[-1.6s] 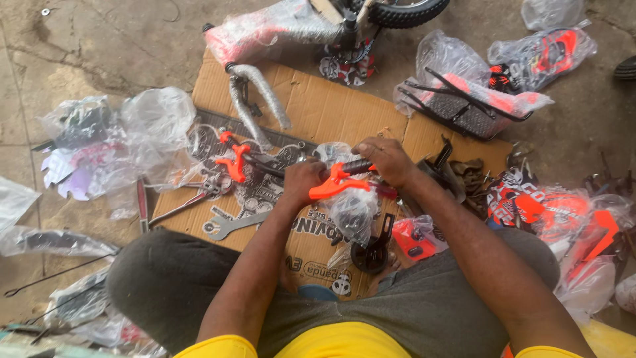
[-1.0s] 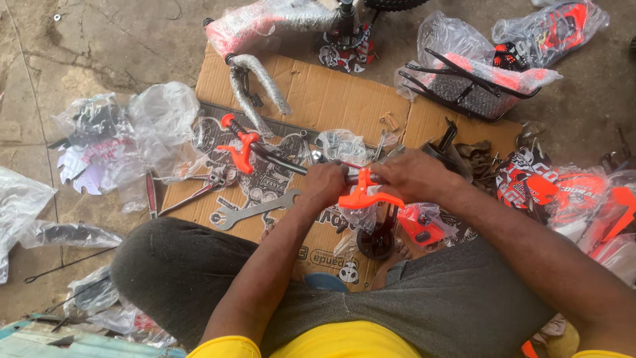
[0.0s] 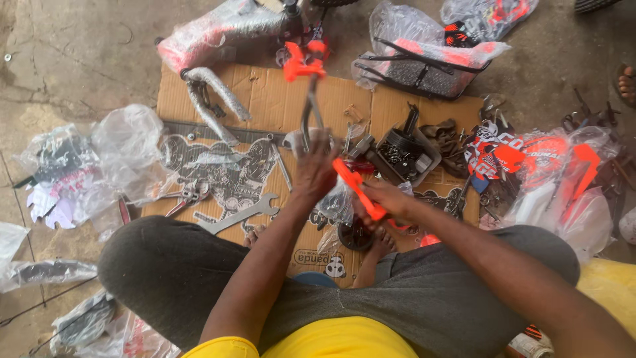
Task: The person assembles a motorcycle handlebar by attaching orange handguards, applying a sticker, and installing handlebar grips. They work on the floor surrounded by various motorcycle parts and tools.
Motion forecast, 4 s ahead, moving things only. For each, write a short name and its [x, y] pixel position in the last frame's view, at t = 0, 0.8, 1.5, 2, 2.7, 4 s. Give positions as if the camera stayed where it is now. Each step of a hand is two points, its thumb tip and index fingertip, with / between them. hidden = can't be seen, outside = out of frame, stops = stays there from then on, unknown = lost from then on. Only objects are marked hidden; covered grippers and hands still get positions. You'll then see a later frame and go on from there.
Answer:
black handlebar with orange brake levers: [316, 134] [317, 110] [309, 142] [307, 141] [297, 146] [293, 143]
left hand: [336, 157]/[337, 140] [281, 146]/[296, 154] [238, 159]/[229, 163] [250, 156]/[238, 153] [240, 136]/[235, 154] [228, 170]/[226, 165]
right hand: [362, 187]/[357, 196] [290, 151]/[298, 162] [317, 147]/[331, 137] [313, 147]/[328, 141] [303, 151]/[319, 145] [299, 142]/[317, 140]

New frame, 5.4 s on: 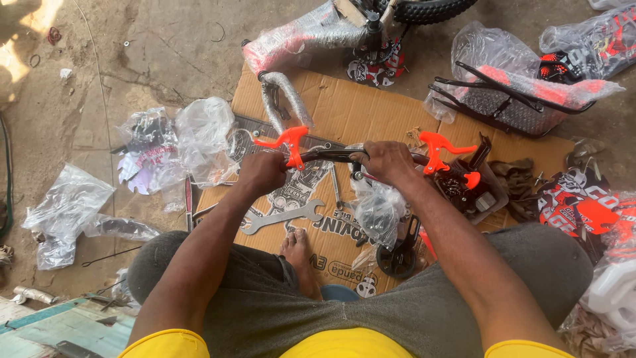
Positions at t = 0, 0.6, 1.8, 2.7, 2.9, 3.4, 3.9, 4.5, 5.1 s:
left hand: [281, 170]/[280, 169] [285, 164]/[281, 160] [311, 169]/[292, 158] [298, 172]/[305, 130] [299, 167]/[306, 124] [281, 185]/[269, 173] [281, 199]/[276, 199] [285, 174]/[280, 174] [294, 172]/[287, 162]

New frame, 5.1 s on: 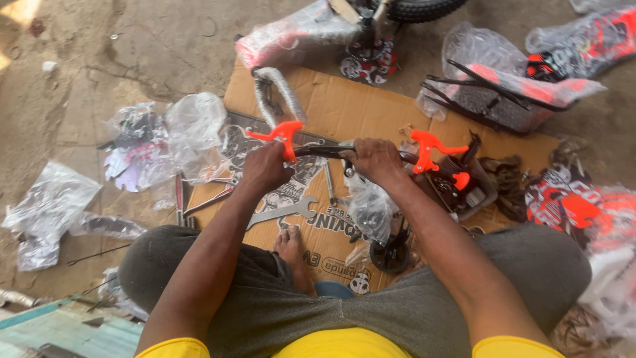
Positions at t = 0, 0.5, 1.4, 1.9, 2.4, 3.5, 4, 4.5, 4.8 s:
black handlebar with orange brake levers: [340, 151] [353, 145] [356, 150] [356, 152] [354, 143] [359, 149] stops
left hand: [286, 168]/[279, 158] [287, 152]/[282, 151] [290, 143]/[285, 147] [290, 146]/[284, 153] [288, 146]/[285, 148] [292, 139]/[284, 139] [282, 149]/[279, 151] [282, 148]/[282, 145] [287, 144]/[285, 146]
right hand: [345, 154]/[360, 152] [429, 171]/[447, 161] [420, 181]/[409, 139] [422, 174]/[406, 134] [432, 160]/[439, 136] [434, 193]/[436, 184] [450, 187]/[451, 177] [440, 190]/[437, 173] [429, 181]/[445, 142]

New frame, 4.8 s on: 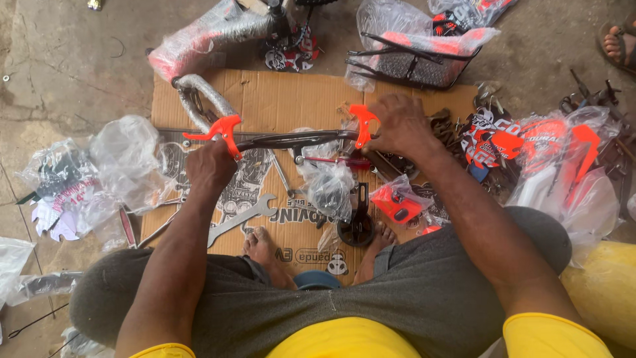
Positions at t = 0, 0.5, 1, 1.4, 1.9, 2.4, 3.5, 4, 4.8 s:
left hand: [227, 151]/[226, 154] [232, 155]/[228, 161] [231, 153]/[228, 159] [231, 152]/[226, 155] [231, 155]/[225, 156] [236, 150]/[227, 157] [231, 151]/[229, 158] [235, 149]/[231, 154] [241, 134]/[237, 136]
right hand: [371, 153]/[375, 113] [361, 139]/[346, 103] [358, 149]/[343, 102] [362, 146]/[357, 108] [376, 165]/[371, 148] [385, 171]/[382, 166] [352, 149]/[353, 97] [351, 143]/[350, 102] [363, 139]/[367, 100]

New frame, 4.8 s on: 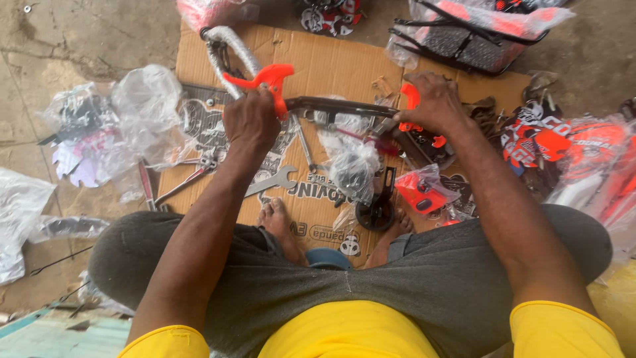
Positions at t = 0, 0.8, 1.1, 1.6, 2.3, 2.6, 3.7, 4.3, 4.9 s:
black handlebar with orange brake levers: [336, 106] [345, 137] [342, 127] [323, 89] [334, 72] [331, 72] [321, 77] [300, 86] [315, 84]
clear bag of dark gray parts: [353, 172] [353, 172] [353, 172] [353, 172] [353, 172] [354, 178] [348, 120] [361, 114] [361, 114]
left hand: [269, 100]/[265, 102] [322, 122]/[321, 127] [320, 101]/[316, 109] [289, 102]/[277, 106] [249, 48]/[239, 38] [247, 59]/[239, 46] [283, 77]/[282, 69] [290, 99]/[290, 92] [289, 86]/[294, 78]
right hand: [397, 121]/[409, 78] [357, 142]/[357, 119] [353, 138]/[359, 128] [345, 92]/[344, 78] [366, 183]/[359, 168] [379, 189]/[380, 178] [368, 120]/[367, 112] [325, 164]/[316, 156] [367, 124]/[365, 110]

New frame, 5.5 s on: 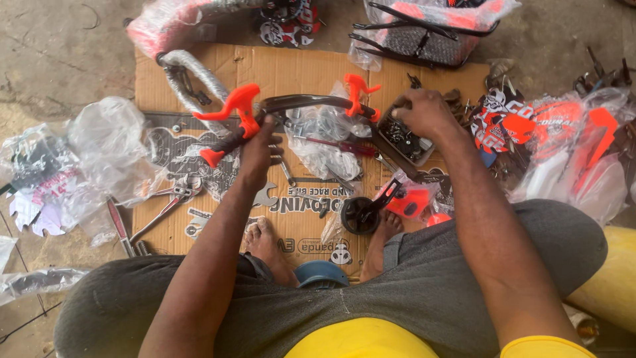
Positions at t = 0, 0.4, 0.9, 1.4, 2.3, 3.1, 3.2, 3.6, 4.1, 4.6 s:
black handlebar with orange brake levers: [296, 104] [300, 97] [302, 103] [291, 104] [283, 132] [275, 126] stops
clear bag with orange plastic part: [409, 197] [409, 197] [409, 197] [409, 197] [405, 204] [369, 100] [362, 86] [332, 119] [338, 163] [354, 136]
small round black part: hidden hidden hidden hidden hidden [374, 102] [368, 92] [340, 140] [371, 131] [425, 143]
left hand: [269, 121]/[274, 125] [262, 106]/[251, 99] [278, 89]/[289, 95] [275, 58]/[279, 74] [296, 116]/[286, 104] [350, 99]/[328, 69] [346, 96]/[341, 75] [328, 150]/[308, 130] [375, 139]/[369, 115] [421, 154]/[422, 131]
right hand: [395, 114]/[400, 104] [385, 131]/[388, 121] [376, 140]/[378, 131] [393, 92]/[397, 84] [404, 184]/[398, 178] [400, 100]/[394, 96] [402, 91]/[394, 85] [346, 137]/[344, 130] [406, 159]/[405, 148] [453, 124]/[456, 112]

